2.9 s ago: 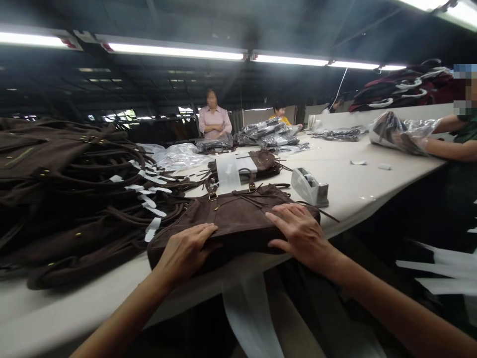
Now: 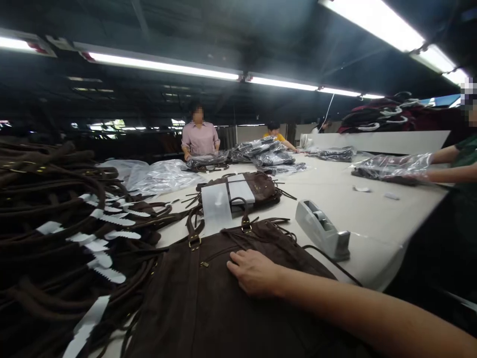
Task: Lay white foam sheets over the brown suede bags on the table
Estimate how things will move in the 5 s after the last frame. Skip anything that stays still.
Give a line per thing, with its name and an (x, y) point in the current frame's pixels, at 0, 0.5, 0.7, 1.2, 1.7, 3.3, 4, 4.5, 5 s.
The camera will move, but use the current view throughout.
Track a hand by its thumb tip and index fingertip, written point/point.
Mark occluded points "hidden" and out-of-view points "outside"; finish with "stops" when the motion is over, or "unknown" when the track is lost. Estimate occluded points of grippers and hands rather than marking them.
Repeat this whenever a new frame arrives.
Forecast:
brown suede bag: (238, 303) (250, 269) (249, 267) (242, 279) (231, 270) (229, 261) (233, 269) stops
right hand: (235, 281)/(230, 271) (219, 267)/(222, 264) (235, 247)/(227, 250) (234, 241)/(239, 233) (238, 224)/(237, 223) (238, 222)/(226, 211) (235, 225)/(230, 225) (238, 230)/(241, 228) (230, 212)/(233, 214)

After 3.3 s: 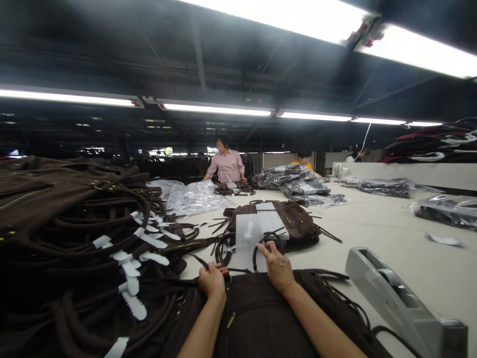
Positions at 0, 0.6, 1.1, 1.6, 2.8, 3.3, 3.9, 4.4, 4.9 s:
brown suede bag: (261, 318) (266, 331) (267, 329) (267, 333) outside outside outside stops
long white foam sheet: (247, 242) (253, 242) (250, 242) (250, 242) (265, 317) (255, 311) (268, 323) (271, 324) (279, 312)
left hand: (212, 257)/(216, 261) (213, 256)/(215, 260) (212, 257)/(213, 261) (213, 257)/(215, 260) (217, 255)/(216, 258) (216, 252)/(207, 248) (261, 299)/(261, 286) (259, 299)/(261, 289) (261, 295)/(264, 280)
right hand: (271, 261)/(257, 245) (267, 264)/(261, 264) (272, 273)/(275, 271) (263, 247)/(265, 251) (278, 304)/(272, 304) (282, 326)/(270, 320) (296, 329)/(279, 321) (272, 268)/(273, 266) (281, 266)/(275, 259)

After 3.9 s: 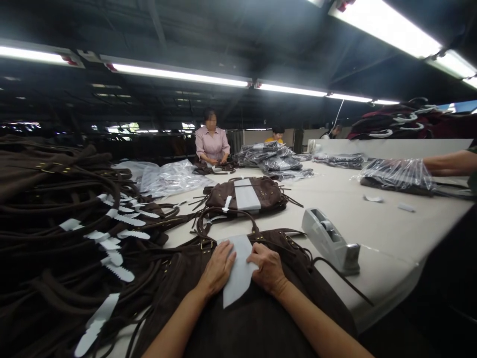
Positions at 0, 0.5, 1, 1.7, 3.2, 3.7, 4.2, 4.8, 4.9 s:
long white foam sheet: (238, 267) (241, 268) (248, 260) (244, 272) outside (243, 340) (235, 323) (239, 313) (241, 311)
left hand: (233, 253)/(234, 245) (232, 254)/(234, 246) (233, 250)/(236, 240) (244, 262)/(250, 253) (249, 280)/(254, 268) (246, 280)/(242, 278) unknown
right hand: (257, 267)/(246, 265) (244, 231)/(245, 230) (252, 229)/(248, 225) (246, 241)/(241, 240) outside (249, 310)/(252, 322) (242, 291)/(254, 304) (246, 280)/(263, 296) (248, 277)/(262, 295)

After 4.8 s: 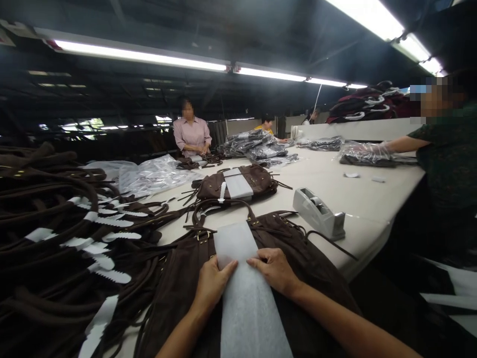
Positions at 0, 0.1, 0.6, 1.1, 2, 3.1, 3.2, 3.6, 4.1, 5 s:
long white foam sheet: (246, 288) (247, 286) (252, 298) (248, 301) (251, 304) (254, 291) (254, 294) (253, 292) (250, 280) (248, 273)
left hand: (239, 260)/(233, 262) (240, 261)/(230, 259) (247, 264)/(253, 246) (265, 279)/(254, 248) (258, 283)/(258, 254) (262, 286)/(259, 255) (265, 287)/(258, 257) (268, 291)/(259, 256) (269, 293)/(260, 256) (263, 279)/(255, 252)
right hand: (248, 259)/(265, 271) (250, 257)/(264, 270) (252, 245)/(257, 253) outside/(312, 326) (338, 343)/(328, 332) (333, 270)/(329, 261) (335, 275)/(322, 254) (267, 267)/(258, 247) (236, 239)/(238, 236) (240, 237)/(238, 231)

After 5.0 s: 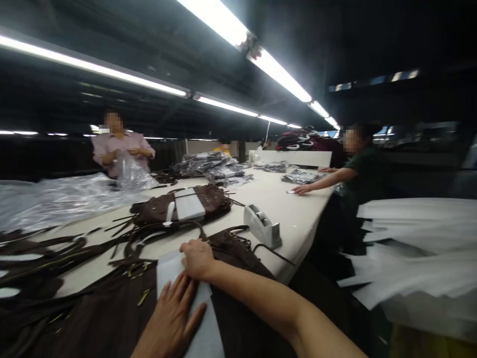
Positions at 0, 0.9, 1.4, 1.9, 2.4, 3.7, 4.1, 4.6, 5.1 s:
long white foam sheet: (190, 303) (189, 285) (187, 284) (189, 289) (190, 295) (190, 303) stops
right hand: (184, 262)/(183, 256) (268, 219)/(272, 222) (271, 212)/(274, 218) (283, 235)/(285, 242) (231, 248)/(232, 253) (189, 258)/(189, 256) (188, 261)/(189, 259) stops

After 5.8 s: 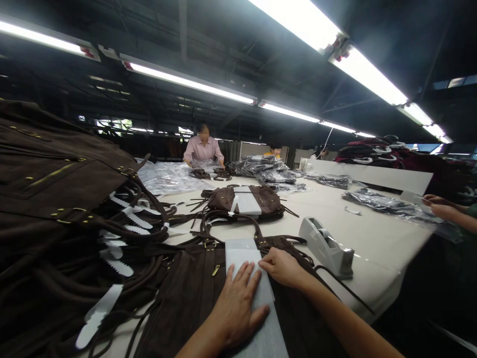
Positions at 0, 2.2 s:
long white foam sheet: (253, 296) (248, 269)
left hand: (271, 310)/(263, 271) (264, 301)/(261, 271)
right hand: (263, 263)/(265, 271) (355, 265)/(348, 271)

